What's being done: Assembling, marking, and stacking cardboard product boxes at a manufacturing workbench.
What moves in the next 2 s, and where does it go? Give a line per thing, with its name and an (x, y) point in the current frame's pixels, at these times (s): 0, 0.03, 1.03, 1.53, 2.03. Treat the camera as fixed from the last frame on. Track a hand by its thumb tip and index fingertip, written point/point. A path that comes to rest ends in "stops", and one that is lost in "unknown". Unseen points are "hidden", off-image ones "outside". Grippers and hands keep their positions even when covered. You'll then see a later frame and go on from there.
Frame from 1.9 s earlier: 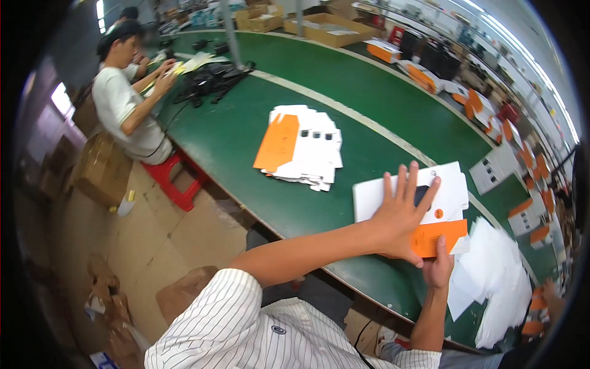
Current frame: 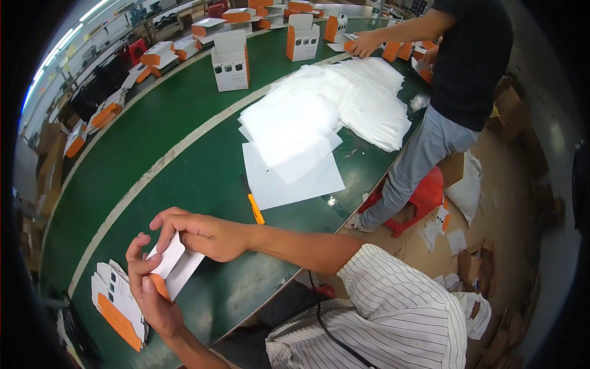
white and orange cardboard box: (175, 266) (169, 272) (108, 259) (194, 63) (141, 130)
flat white and orange box blank: (118, 303) (118, 303) (118, 303) (122, 308) (115, 279)
left hand: (154, 277)/(153, 262) (154, 282)/(151, 269) (137, 268)/(104, 260) (161, 316)/(108, 286) (128, 304)/(126, 301)
right hand: (182, 247)/(162, 248) (180, 251)/(161, 257) (163, 220)/(153, 179) (197, 76)/(200, 64) (184, 191)/(150, 152)

